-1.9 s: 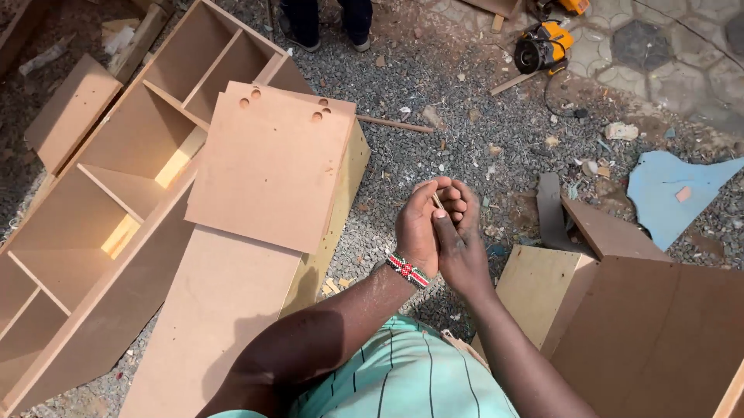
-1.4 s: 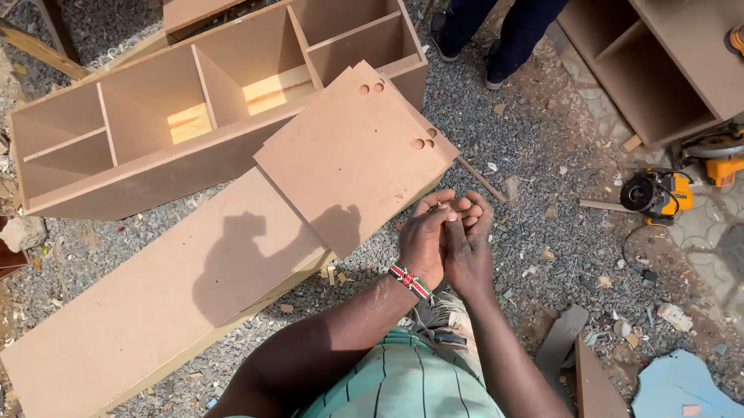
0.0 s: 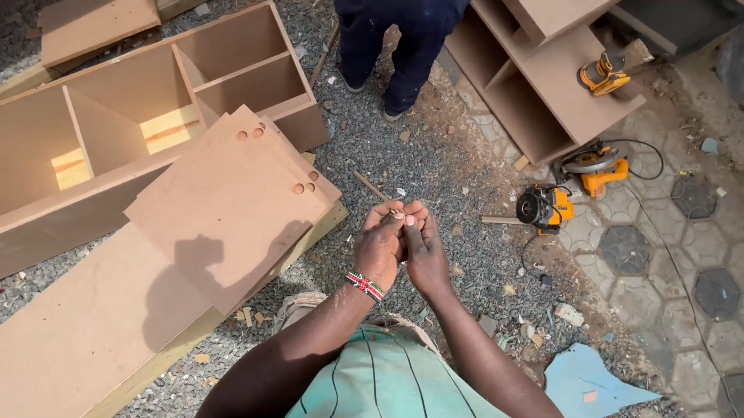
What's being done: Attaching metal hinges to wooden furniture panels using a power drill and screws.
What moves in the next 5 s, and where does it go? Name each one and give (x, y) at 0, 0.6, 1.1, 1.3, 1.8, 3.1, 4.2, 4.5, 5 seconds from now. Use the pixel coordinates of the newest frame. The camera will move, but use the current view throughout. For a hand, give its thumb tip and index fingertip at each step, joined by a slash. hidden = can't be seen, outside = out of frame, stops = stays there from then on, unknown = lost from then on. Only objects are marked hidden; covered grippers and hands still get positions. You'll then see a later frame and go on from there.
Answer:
bunch of brass screws: (396, 216) (516, 182) (619, 137) (661, 137) outside (523, 193) outside outside outside
left hand: (403, 216)/(401, 203) (530, 169)/(529, 167) (639, 130)/(650, 132) (688, 131)/(696, 131) outside (530, 194)/(525, 173) outside outside outside
right hand: (410, 213)/(405, 206) (521, 179)/(504, 184) (607, 150)/(592, 151) (644, 151)/(625, 156) outside (529, 207)/(518, 216) outside outside outside

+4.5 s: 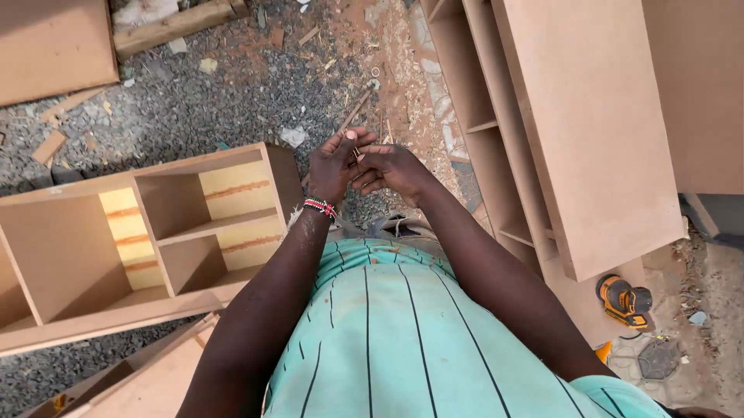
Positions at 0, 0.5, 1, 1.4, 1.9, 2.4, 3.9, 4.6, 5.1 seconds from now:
bunch of brass screws: (355, 150) outside hidden hidden hidden hidden hidden hidden hidden
orange cordless drill: hidden hidden outside outside outside outside outside outside (572, 153)
yellow and black tape measure: hidden hidden outside outside outside outside outside outside (578, 130)
metal cabinet hinge: hidden hidden hidden outside outside outside outside outside (609, 28)
red-tipped hinge boring bit: hidden hidden outside outside outside outside outside outside (638, 146)
left hand: (352, 134)/(365, 131) outside outside outside outside outside outside outside (573, 32)/(566, 22)
right hand: (358, 160)/(348, 160) outside outside outside outside outside outside outside (573, 125)/(564, 129)

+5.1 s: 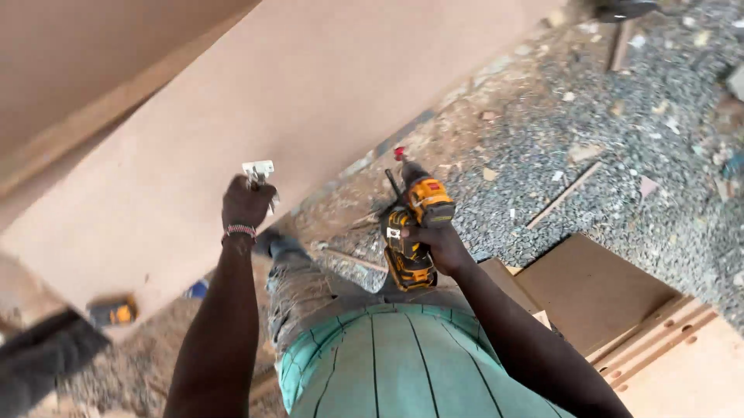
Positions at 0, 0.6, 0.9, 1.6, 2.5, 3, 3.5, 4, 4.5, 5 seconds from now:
bunch of brass screws: hidden hidden hidden hidden (715, 346) (722, 363) (721, 367) (735, 399) stops
orange cordless drill: (423, 218) outside outside outside outside (733, 376) (708, 359) (721, 382) outside outside
yellow and black tape measure: (400, 228) outside outside outside outside outside outside outside stops
metal cabinet hinge: (258, 173) outside outside (741, 361) outside stops
red-tipped hinge boring bit: (401, 156) outside outside outside outside (716, 403) (689, 388) (709, 410) (737, 410) hidden
left hand: (268, 191)/(257, 192) (725, 144)/(708, 129) outside (690, 332)/(690, 324) (708, 343)/(698, 346) (712, 359)/(704, 362) (712, 367)/(698, 366) outside/(736, 377) (723, 359)/(706, 356) outside
right hand: (395, 231)/(394, 222) outside/(742, 209) outside outside/(741, 368) outside outside/(718, 373) (726, 346)/(698, 363) (741, 374)/(708, 383) outside/(743, 384) outside

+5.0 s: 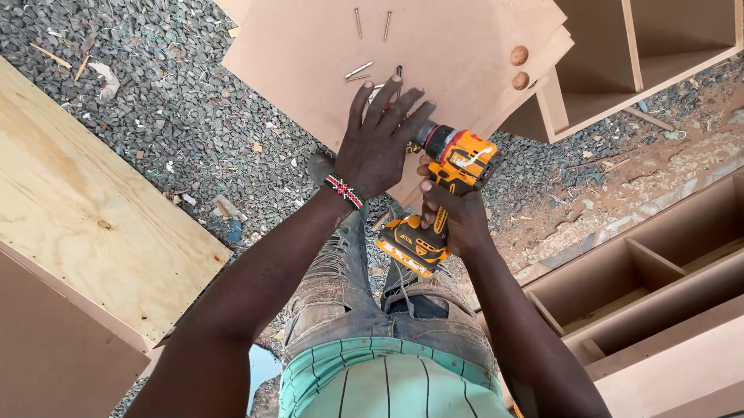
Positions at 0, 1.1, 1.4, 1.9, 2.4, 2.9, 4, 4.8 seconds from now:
orange cordless drill: (448, 180) (513, 222) (482, 236) (483, 236) (476, 235) (480, 231) (456, 207) (454, 217)
red-tipped hinge boring bit: hidden hidden (433, 48) (434, 67) (426, 73) stops
silver screwdriver bit: (358, 70) (358, 70) (358, 70) (358, 70) (358, 70) (358, 70) (415, 133) (404, 158)
left hand: (402, 138)/(432, 103) (365, 69)/(375, 47) (422, 59)/(441, 49) (428, 54)/(428, 46) (406, 50)/(412, 40) (332, 38)/(345, 34) (413, 126)/(417, 110) (403, 154)/(410, 141)
right hand: (424, 185)/(422, 171) (482, 229)/(490, 207) (457, 243)/(464, 222) (458, 244)/(462, 223) (452, 244)/(458, 222) (457, 240)/(464, 220) (436, 218)/(432, 202) (423, 225)/(421, 219)

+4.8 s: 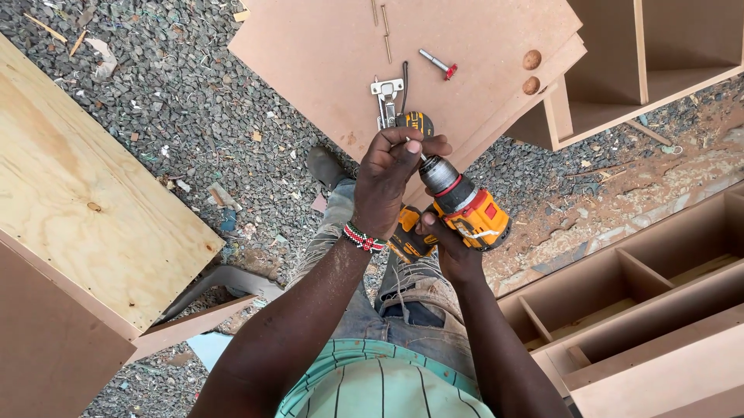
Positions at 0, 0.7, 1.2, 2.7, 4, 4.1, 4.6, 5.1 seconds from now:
bunch of brass screws: (384, 24) (384, 24) (384, 24) (384, 24) (384, 38) (382, 35) (373, 52) (340, 86)
orange cordless drill: (459, 214) (448, 221) (440, 236) (424, 227) (445, 240) (444, 240) (449, 245) (449, 248)
silver screwdriver bit: (416, 150) (402, 146) hidden hidden (421, 175) (420, 175) (430, 182) (434, 184)
left hand: (415, 146)/(422, 133) (412, 148)/(414, 138) (403, 121)/(423, 147) (412, 124)/(424, 148) (374, 63)/(361, 71) (394, 53)/(365, 53) (367, 38)/(368, 44) (363, 24)/(367, 29)
right hand: (428, 221)/(426, 214) (406, 221)/(408, 211) (409, 227)/(412, 218) (418, 235)/(426, 230) (422, 247)/(430, 238) (422, 248)/(430, 240) (426, 250)/(431, 231) (428, 252)/(432, 233)

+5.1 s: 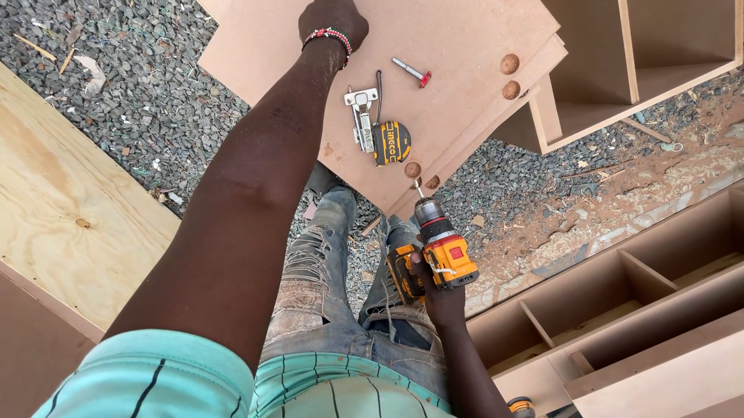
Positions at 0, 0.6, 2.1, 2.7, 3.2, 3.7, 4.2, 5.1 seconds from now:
bunch of brass screws: (311, 92) (273, 133) outside outside outside outside outside outside
orange cordless drill: (437, 254) (427, 245) outside outside outside outside outside outside
silver screwdriver bit: (418, 189) (398, 179) outside outside outside outside outside outside
left hand: (344, 27)/(347, 32) (290, 112)/(293, 114) outside outside outside outside outside outside
right hand: (415, 259)/(420, 239) (404, 251)/(406, 248) outside outside outside outside outside outside

